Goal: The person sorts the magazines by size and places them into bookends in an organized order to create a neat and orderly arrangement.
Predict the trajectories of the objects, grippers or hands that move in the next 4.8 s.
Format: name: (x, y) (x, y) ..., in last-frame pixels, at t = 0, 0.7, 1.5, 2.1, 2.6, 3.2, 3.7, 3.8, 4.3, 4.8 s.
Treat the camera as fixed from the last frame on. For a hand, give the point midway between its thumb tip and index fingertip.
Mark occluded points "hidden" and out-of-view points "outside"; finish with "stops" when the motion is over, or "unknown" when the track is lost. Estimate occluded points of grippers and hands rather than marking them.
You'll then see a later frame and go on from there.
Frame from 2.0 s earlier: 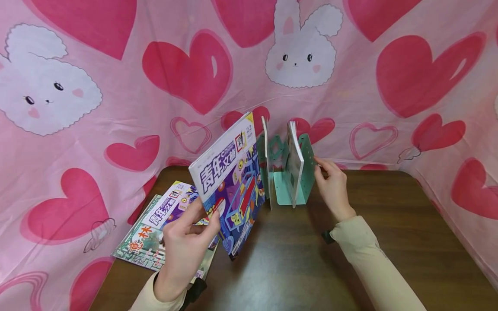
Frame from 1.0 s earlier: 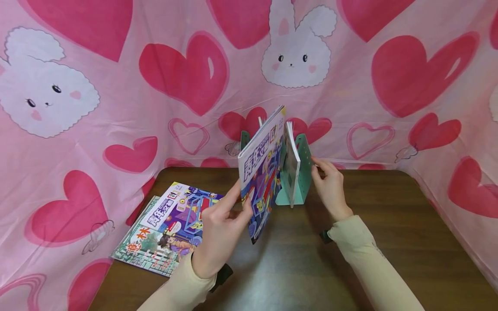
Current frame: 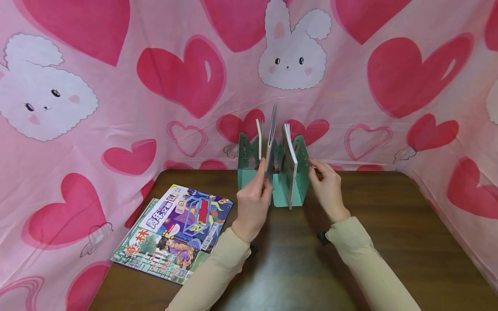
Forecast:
purple illustrated magazine: (271, 151) (276, 148) (277, 154) (277, 157) (264, 160) (262, 161) (263, 166) stops
left hand: (267, 171) (273, 165) (276, 175) (276, 184) (270, 195) (266, 194) (259, 197) (255, 197) (224, 200) (189, 209)

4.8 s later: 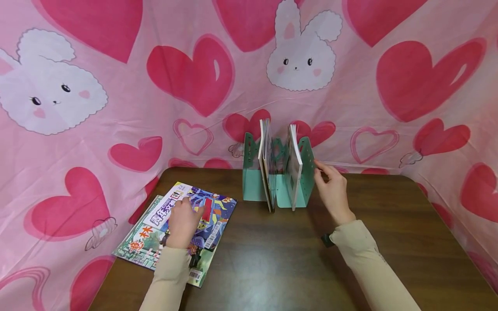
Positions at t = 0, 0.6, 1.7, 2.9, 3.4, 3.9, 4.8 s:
purple illustrated magazine: (195, 213) (195, 213) (195, 213) (193, 212) (194, 210) (192, 207) (186, 187)
left hand: (193, 207) (167, 222) (153, 223) (154, 216) (160, 208) (158, 203) (163, 186)

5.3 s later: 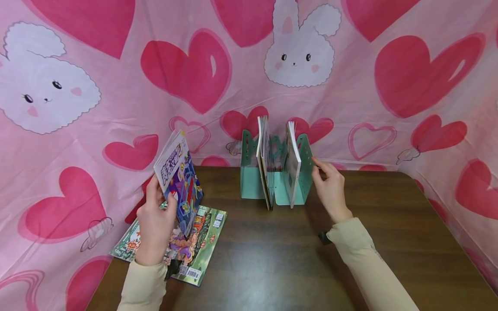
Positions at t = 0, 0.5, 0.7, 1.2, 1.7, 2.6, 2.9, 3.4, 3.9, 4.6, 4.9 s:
purple illustrated magazine: (180, 182) (183, 181) (188, 181) (199, 185) (210, 190) (234, 195) (248, 190) (266, 179) (271, 167) (281, 150) (284, 148)
left hand: (163, 183) (164, 184) (166, 187) (178, 190) (189, 197) (210, 208) (228, 199) (256, 186) (267, 173) (280, 161) (283, 159)

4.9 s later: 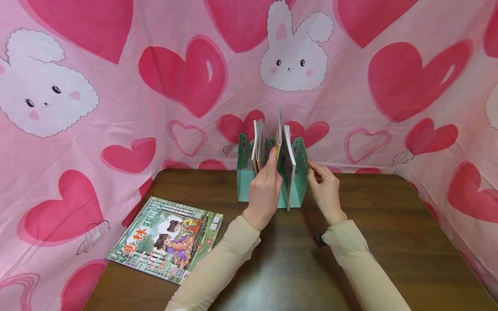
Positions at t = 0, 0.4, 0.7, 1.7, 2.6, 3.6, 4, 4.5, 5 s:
purple illustrated magazine: (279, 150) (279, 152) (277, 152) (276, 157) (266, 161) (265, 167) stops
left hand: (278, 162) (278, 160) (277, 161) (278, 172) (269, 182) (227, 194) (192, 193) (157, 210) (137, 234)

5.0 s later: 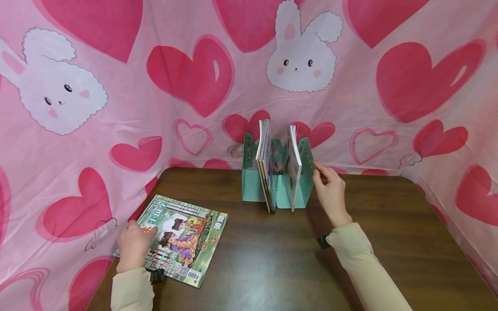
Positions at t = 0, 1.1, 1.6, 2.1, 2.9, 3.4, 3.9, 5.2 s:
green illustrated magazine: (171, 238) (175, 238) (179, 238) (180, 236) (182, 233) (186, 229) (186, 225) (183, 194)
left hand: (142, 232) (132, 243) (126, 238) (119, 232) (141, 223) (144, 217) (154, 215) (168, 199)

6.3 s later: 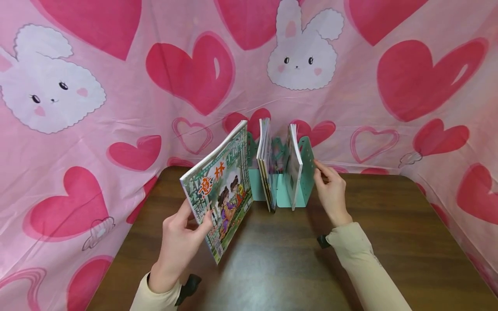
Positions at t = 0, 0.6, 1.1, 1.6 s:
green illustrated magazine: (220, 190) (239, 175) (243, 160) (242, 157)
left hand: (208, 205) (231, 186) (238, 171) (240, 170)

